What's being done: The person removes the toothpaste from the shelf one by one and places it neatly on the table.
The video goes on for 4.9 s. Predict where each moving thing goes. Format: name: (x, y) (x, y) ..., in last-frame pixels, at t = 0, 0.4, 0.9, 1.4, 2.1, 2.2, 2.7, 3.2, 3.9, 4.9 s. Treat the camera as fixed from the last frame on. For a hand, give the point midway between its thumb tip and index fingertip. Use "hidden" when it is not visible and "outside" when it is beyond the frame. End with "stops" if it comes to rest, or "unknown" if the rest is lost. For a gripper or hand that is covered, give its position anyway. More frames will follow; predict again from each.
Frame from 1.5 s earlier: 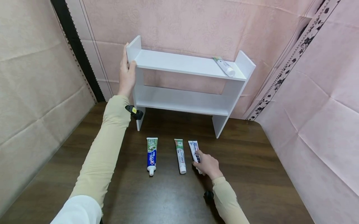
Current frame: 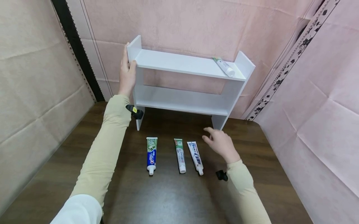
white toothpaste tube with green end: (224, 67) (224, 67) (224, 67) (223, 66) (224, 70) (225, 70) (225, 72) (225, 73) (225, 73) (227, 77)
right hand: (202, 133) (216, 102) (227, 69) (221, 63) (222, 68) (223, 69) (223, 71) (224, 72) (225, 73) (227, 78)

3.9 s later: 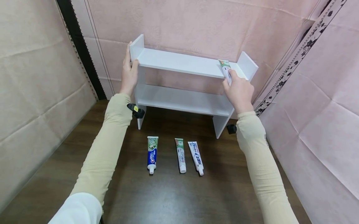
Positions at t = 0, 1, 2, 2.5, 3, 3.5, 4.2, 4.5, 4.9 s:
white toothpaste tube with green end: (227, 73) (229, 78) (233, 94) (231, 111) (227, 122) (224, 132) (219, 153) (218, 154) (216, 154)
right hand: (227, 74) (229, 79) (232, 98) (231, 113) (228, 124) (225, 133) (217, 152) (216, 154) (214, 155)

